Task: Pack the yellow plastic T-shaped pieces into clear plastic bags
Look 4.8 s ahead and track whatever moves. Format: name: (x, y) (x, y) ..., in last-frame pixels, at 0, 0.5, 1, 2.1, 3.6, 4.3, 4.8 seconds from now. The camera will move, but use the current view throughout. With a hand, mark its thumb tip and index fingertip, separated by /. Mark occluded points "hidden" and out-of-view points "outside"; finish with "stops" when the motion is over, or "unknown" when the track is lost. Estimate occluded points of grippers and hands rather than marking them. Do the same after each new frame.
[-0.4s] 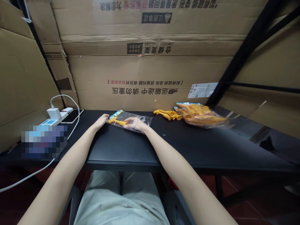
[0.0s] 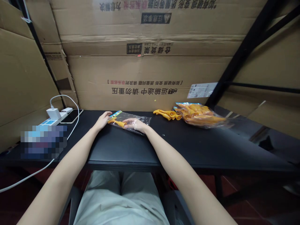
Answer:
clear plastic bag with colorful header: (129, 122) (125, 121) (119, 118) (118, 118) (123, 121) stops
yellow plastic T-shaped piece: (118, 123) (116, 123) (111, 120) (111, 120) (116, 125) stops
yellow plastic T-shaped piece: (162, 113) (162, 113) (163, 113) (151, 115) (122, 118) stops
left hand: (110, 117)/(112, 113) (109, 117)/(111, 116) (108, 118)/(108, 114) (107, 118)/(109, 116) (112, 120)/(115, 121) (114, 121)/(117, 118) (114, 121)/(116, 118)
right hand: (124, 127)/(122, 123) (132, 119)/(130, 117) (160, 118)/(166, 114) (153, 117)/(155, 115) (131, 122)/(131, 123) (127, 124)/(127, 121) (128, 123)/(128, 119)

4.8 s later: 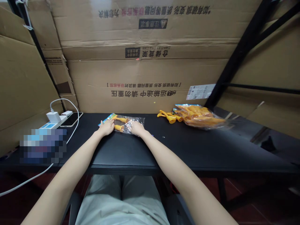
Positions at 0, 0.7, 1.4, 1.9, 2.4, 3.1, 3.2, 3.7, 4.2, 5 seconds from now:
clear plastic bag with colorful header: (124, 124) (117, 122) (113, 122) (113, 123) (113, 124) (115, 125) (115, 125) (118, 127) stops
yellow plastic T-shaped piece: (116, 128) (110, 126) (108, 127) (107, 127) (108, 127) (111, 129) (111, 129) stops
yellow plastic T-shaped piece: (120, 119) (113, 118) (110, 119) (109, 119) (110, 119) (112, 120) (113, 121) stops
yellow plastic T-shaped piece: (166, 114) (166, 115) (153, 119) (149, 119) (132, 124) (134, 124) (135, 124) (131, 124) (127, 124) (122, 122)
left hand: (113, 123)/(116, 120) (106, 122)/(110, 118) (103, 120)/(102, 120) (106, 120)/(106, 119) (106, 120)/(106, 119) (112, 123)/(114, 120) (112, 123)/(114, 120) (115, 126)/(117, 123) (116, 124)/(110, 117) (115, 123)/(110, 117)
right hand: (128, 126)/(128, 121) (162, 118)/(164, 115) (152, 118)/(148, 118) (149, 122)/(145, 120) (135, 126)/(131, 124) (137, 126)/(135, 126) (136, 126)/(134, 126) (132, 124)/(133, 125) (129, 125)/(128, 124) (130, 124)/(128, 123)

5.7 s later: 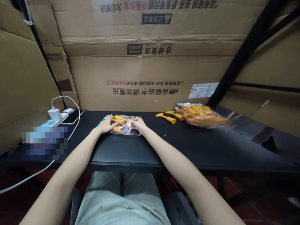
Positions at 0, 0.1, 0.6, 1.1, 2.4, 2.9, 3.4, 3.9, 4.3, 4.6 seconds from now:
right hand: (129, 121)/(132, 120) (129, 121)/(133, 119) (130, 119)/(134, 117) (132, 120)/(135, 118) (129, 122)/(132, 118) (128, 123)/(129, 117) (128, 123)/(127, 118) (128, 123)/(128, 118) (138, 117)/(136, 114) (161, 117)/(162, 114)

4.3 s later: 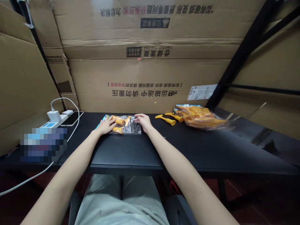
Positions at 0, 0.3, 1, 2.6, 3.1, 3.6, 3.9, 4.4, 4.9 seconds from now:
clear plastic bag with colorful header: (121, 124) (118, 123) (115, 123) (117, 124) (120, 125) (121, 125) (121, 125) (126, 126) (126, 125)
yellow plastic T-shaped piece: (166, 119) (166, 119) (148, 121) (128, 126) (123, 128) (122, 127) (122, 127) (127, 129) (127, 129)
left hand: (116, 123)/(117, 119) (113, 122)/(113, 118) (112, 121)/(110, 117) (114, 119)/(112, 115) unknown
right hand: (138, 119)/(135, 116) (160, 119)/(161, 116) (146, 125)/(142, 120) (129, 127)/(128, 122) (128, 125)/(125, 123) (130, 126)/(128, 126) (128, 127)/(129, 127) (130, 126)/(128, 123) (129, 127)/(129, 124)

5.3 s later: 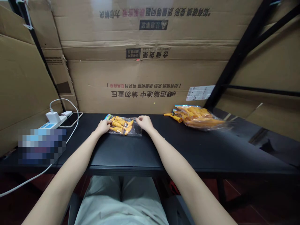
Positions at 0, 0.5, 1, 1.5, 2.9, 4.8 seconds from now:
yellow plastic T-shaped piece: (174, 117) (172, 117) (173, 117) (162, 120) (138, 125) (130, 126)
right hand: (137, 119)/(137, 122) (169, 121)/(171, 117) (169, 120)/(175, 116) (161, 116)/(160, 119) (140, 127)/(140, 126) (130, 125)/(132, 126)

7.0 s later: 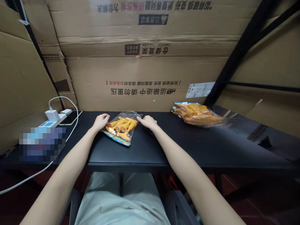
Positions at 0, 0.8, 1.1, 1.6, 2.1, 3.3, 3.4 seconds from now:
clear plastic bag with colorful header: (122, 128) (120, 131) (120, 132) (123, 130) (123, 131) (124, 133) (124, 133)
yellow plastic T-shaped piece: (122, 136) (125, 142) (128, 144) (131, 140) stops
left hand: (109, 117)/(111, 117) (111, 119)/(111, 119) (110, 121)/(109, 123) (113, 119)/(110, 117) (113, 120)/(110, 118) (107, 123)/(111, 124) (107, 123)/(111, 125)
right hand: (137, 118)/(141, 121) (132, 122)/(133, 122) (130, 122)/(131, 122) (132, 120)/(134, 120) (132, 120)/(134, 119) (137, 122)/(135, 123) (137, 122)/(135, 123)

